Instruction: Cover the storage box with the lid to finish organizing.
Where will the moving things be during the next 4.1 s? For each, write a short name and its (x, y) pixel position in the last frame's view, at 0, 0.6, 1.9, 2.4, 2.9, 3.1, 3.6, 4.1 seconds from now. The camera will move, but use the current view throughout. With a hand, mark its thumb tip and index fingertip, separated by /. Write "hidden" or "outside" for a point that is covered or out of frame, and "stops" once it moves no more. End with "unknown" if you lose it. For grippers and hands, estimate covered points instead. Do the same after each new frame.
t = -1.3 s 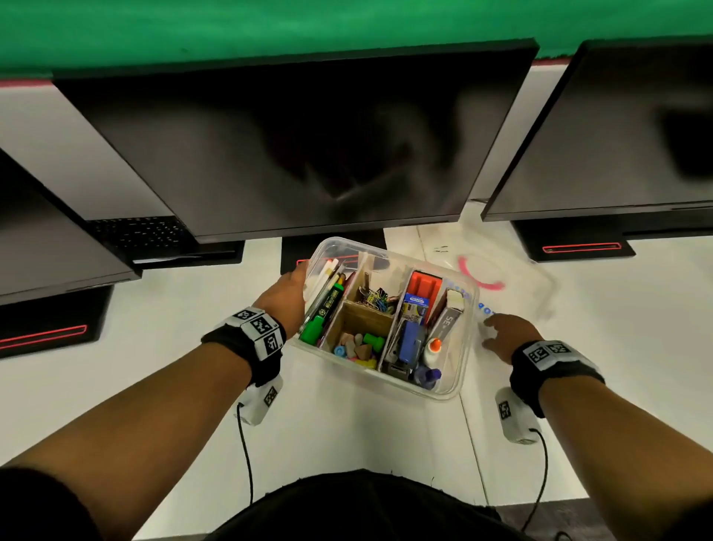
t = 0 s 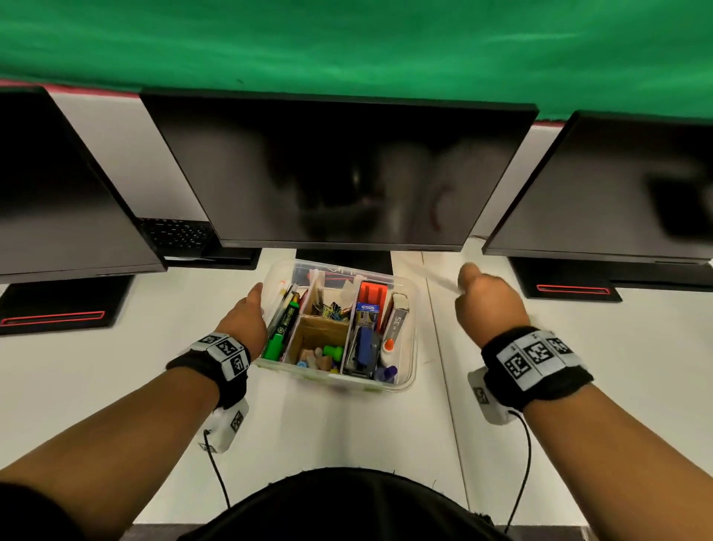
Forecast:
clear plastic lid with pink handle: (448, 214) (335, 251) (335, 323) (338, 320) (337, 323) (332, 323) stops
left hand: (263, 328)/(257, 283) (254, 248)/(257, 254) (252, 303)/(246, 287) (253, 302)/(250, 284) (250, 307)/(249, 289) (243, 313)/(241, 302) (329, 286)/(326, 257) (335, 286)/(329, 262)
right hand: (472, 296)/(462, 282) (425, 176)/(422, 172) (409, 308)/(419, 305) (412, 300)/(420, 292) (409, 320)/(421, 321) (407, 316)/(417, 303) (327, 386)/(330, 312) (331, 389)/(328, 315)

